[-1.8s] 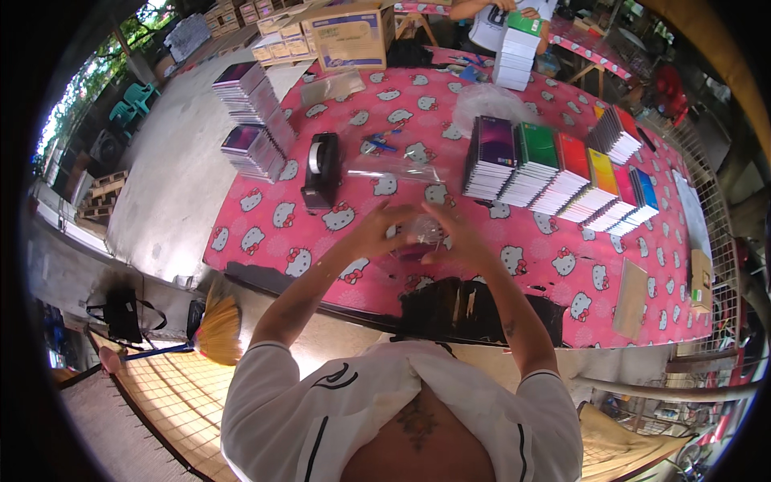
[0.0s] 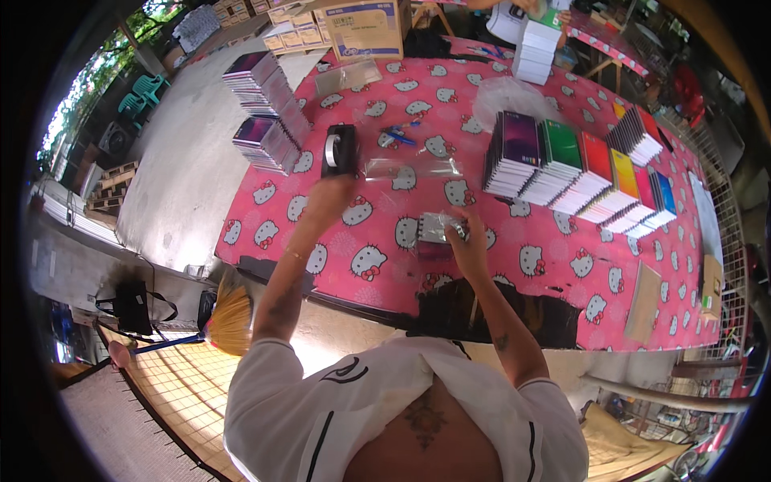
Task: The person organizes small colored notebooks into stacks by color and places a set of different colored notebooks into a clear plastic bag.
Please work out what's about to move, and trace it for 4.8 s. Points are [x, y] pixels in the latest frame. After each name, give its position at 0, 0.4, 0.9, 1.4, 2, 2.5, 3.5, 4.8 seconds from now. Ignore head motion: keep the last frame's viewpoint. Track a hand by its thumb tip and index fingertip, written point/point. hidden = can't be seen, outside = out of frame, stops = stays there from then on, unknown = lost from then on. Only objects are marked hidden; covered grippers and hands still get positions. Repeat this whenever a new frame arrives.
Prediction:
plastic-wrapped notebook pack: [436, 234] [434, 236] [436, 233] [439, 234] [433, 242] [431, 240] [443, 240] [442, 249]
left hand: [353, 197]/[350, 194] [434, 214]/[435, 205] [431, 224]/[429, 208] [427, 259]/[410, 224] [324, 181]/[318, 180] [319, 192]/[316, 192] [433, 225]/[439, 222] [445, 262]/[453, 236]
right hand: [449, 229]/[455, 211] [446, 228]/[453, 218] [465, 238]/[463, 234] [455, 251]/[448, 229] [428, 246]/[436, 232] [423, 248]/[428, 231] [462, 258]/[469, 229] [448, 259]/[448, 222]

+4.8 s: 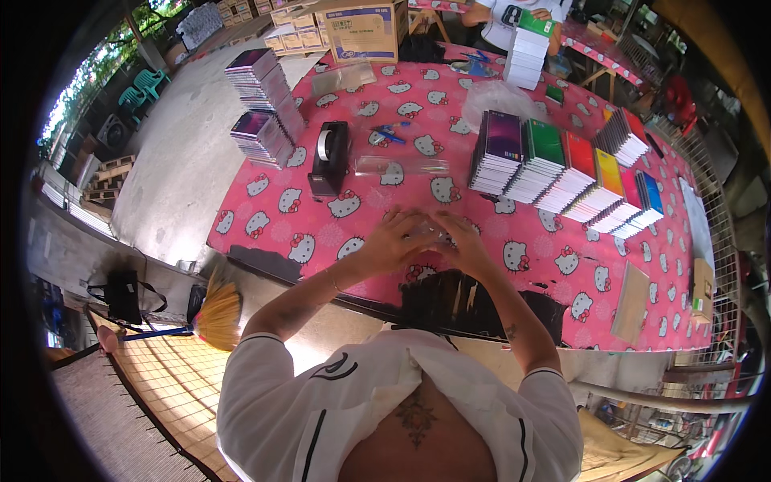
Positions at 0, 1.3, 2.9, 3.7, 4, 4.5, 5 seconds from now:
plastic-wrapped notebook pack: [426, 240] [430, 231] [430, 226] [423, 227] [422, 226] [372, 205] [262, 107]
left hand: [428, 252]/[436, 226] [434, 230]/[435, 210] [360, 172]/[347, 161] [430, 216]/[424, 208] [423, 215]/[418, 215] [374, 226]/[369, 195] [248, 111]/[262, 126]
right hand: [432, 250]/[433, 213] [431, 241]/[434, 213] [437, 227]/[440, 212] [439, 222]/[444, 209] [433, 219]/[438, 205] [458, 244]/[461, 234] [453, 250]/[454, 243]

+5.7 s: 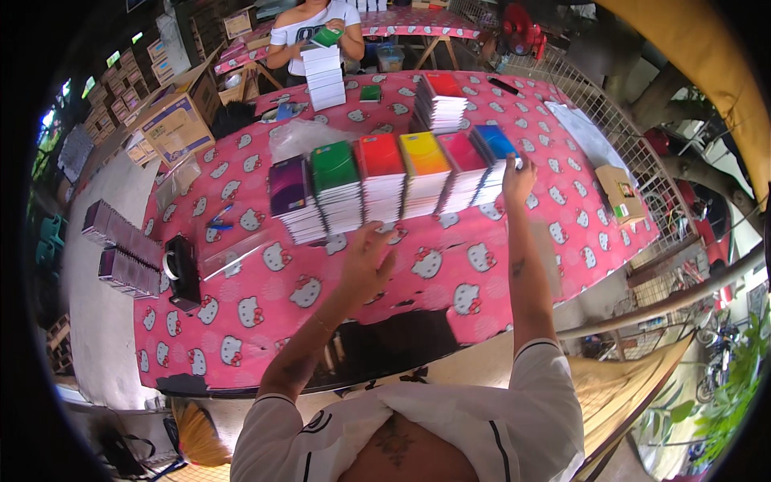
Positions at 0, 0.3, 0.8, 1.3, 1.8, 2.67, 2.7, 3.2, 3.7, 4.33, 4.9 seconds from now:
blue notebook: [495, 142] [508, 141] [435, 294] [454, 284] [454, 284] hidden hidden hidden hidden hidden hidden
yellow notebook: [423, 153] [423, 153] [423, 153] [429, 287] [430, 281] hidden hidden hidden hidden hidden hidden
green notebook: [333, 165] [333, 165] [333, 165] [372, 211] [410, 317] [410, 317] [410, 317] [410, 317] [410, 317] hidden hidden
red notebook: [378, 155] [378, 155] [378, 155] [378, 155] [375, 155] [393, 362] [391, 365] [409, 333] [426, 300] [429, 318] [429, 318]
pink notebook: [461, 152] [461, 152] [461, 152] [461, 152] [461, 153] [444, 299] [442, 299] [445, 284] [445, 284] hidden hidden
red notebook: hidden hidden hidden hidden hidden [380, 160] [380, 160] [380, 160] [380, 160] [425, 286] [439, 285]
green notebook: hidden hidden hidden [332, 169] [332, 169] [332, 169] [332, 169] [332, 169] [332, 169] [373, 223] [414, 291]
left hand: [396, 253]/[395, 234] [458, 245]/[457, 222] [412, 295]/[388, 269] [372, 216]/[369, 200] [380, 186]/[381, 163] [379, 321]/[368, 313] [377, 327]/[367, 320] [404, 371]/[400, 371] [399, 309]/[415, 291] [373, 269]/[382, 257] [283, 242]/[283, 216]
right hand: [511, 154]/[523, 153] [507, 153]/[520, 149] [431, 202]/[429, 173] [433, 307]/[425, 294] [465, 175]/[462, 165] [402, 261]/[397, 246] [407, 263]/[401, 248] [417, 348]/[409, 342] [448, 212]/[441, 207] [442, 265]/[433, 254] [449, 220]/[443, 208]

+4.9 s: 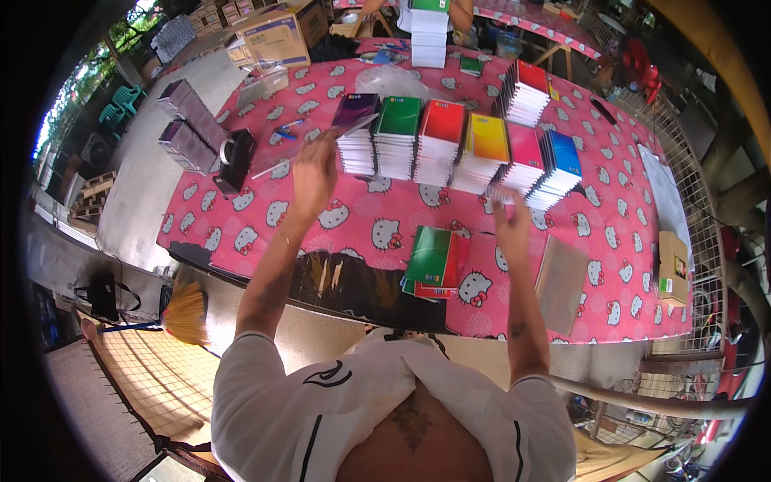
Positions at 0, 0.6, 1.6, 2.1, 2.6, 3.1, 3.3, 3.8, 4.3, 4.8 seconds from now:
purple notebook: [354, 114] [424, 254] hidden hidden hidden hidden hidden hidden hidden hidden
yellow notebook: [487, 137] [446, 266] hidden hidden hidden hidden hidden hidden hidden hidden
stack of assorted colored notebooks: [435, 264] [428, 262] [362, 242] [361, 242] [367, 245] [356, 238] [358, 242] [352, 242] [366, 244] [267, 247]
left hand: [329, 157]/[338, 135] [419, 255]/[421, 246] [364, 262]/[360, 220] [360, 268]/[346, 215] [371, 270]/[367, 222] [358, 284]/[365, 269] [339, 264]/[334, 246] [352, 261]/[337, 223] [368, 264]/[361, 210] [258, 237]/[261, 235]
right hand: [493, 204]/[491, 190] [437, 249]/[443, 248] [353, 257]/[394, 219] [349, 262]/[375, 228] [351, 259]/[374, 222] [376, 236]/[372, 217] [379, 236]/[372, 220] [359, 259]/[376, 215] [353, 262]/[376, 230] [302, 170]/[305, 152]

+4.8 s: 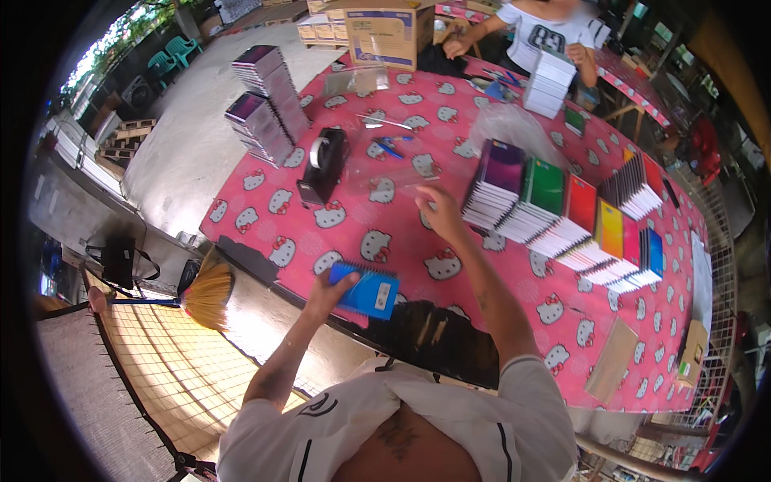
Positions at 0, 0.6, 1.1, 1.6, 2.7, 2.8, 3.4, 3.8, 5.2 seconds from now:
stack of assorted colored notebooks: [365, 290] [319, 291] [322, 326] [337, 346] [362, 277] [365, 272] [419, 282] [423, 290] [417, 293]
clear plastic wrapper sheet: [394, 181] [388, 183] [372, 193] [399, 212] [452, 280] [439, 281] [431, 267] stops
left hand: [358, 278]/[352, 270] [310, 279]/[311, 272] [313, 314]/[314, 303] [325, 330]/[329, 317] [343, 254]/[355, 256] [349, 247]/[361, 250] [417, 261]/[407, 269] [422, 275]/[394, 271] [437, 242]/[439, 234]
right hand: [415, 207]/[419, 187] [408, 184]/[410, 174] [399, 200]/[399, 192] [426, 184]/[430, 183] [424, 305]/[436, 291] [416, 320]/[422, 303] [418, 336]/[426, 316] [446, 314]/[459, 295] [385, 318]/[403, 299]

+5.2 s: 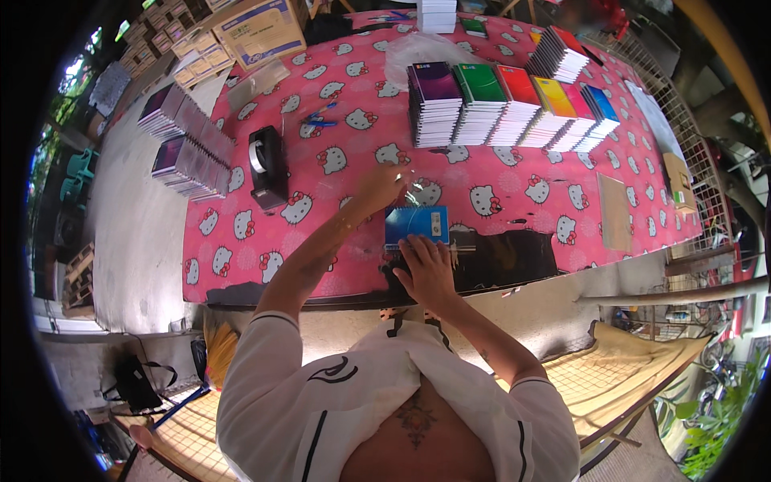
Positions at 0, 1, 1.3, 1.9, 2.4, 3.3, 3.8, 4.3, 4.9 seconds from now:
stack of assorted colored notebooks: [417, 228] [417, 227] [411, 230] [411, 230] [409, 232] [412, 231] [408, 216] [397, 212] [397, 222]
clear plastic wrapper sheet: [418, 205] [415, 225] [405, 229] [406, 229] [406, 230] [407, 230] [405, 207] [394, 206] [394, 213]
left hand: [407, 178]/[404, 171] [412, 237]/[415, 226] [405, 241]/[409, 225] [264, 196]/[255, 191] [259, 207]/[260, 209] [418, 254]/[403, 245] [364, 218]/[355, 200] [258, 185]/[260, 186] [271, 194]/[270, 193]
right hand: [399, 270]/[405, 243] [404, 262]/[402, 236] [425, 246]/[426, 217] [430, 250]/[427, 231] [431, 251]/[428, 234] [417, 230]/[417, 207] [432, 191]/[426, 182] [389, 224]/[390, 199] [387, 226]/[390, 203]

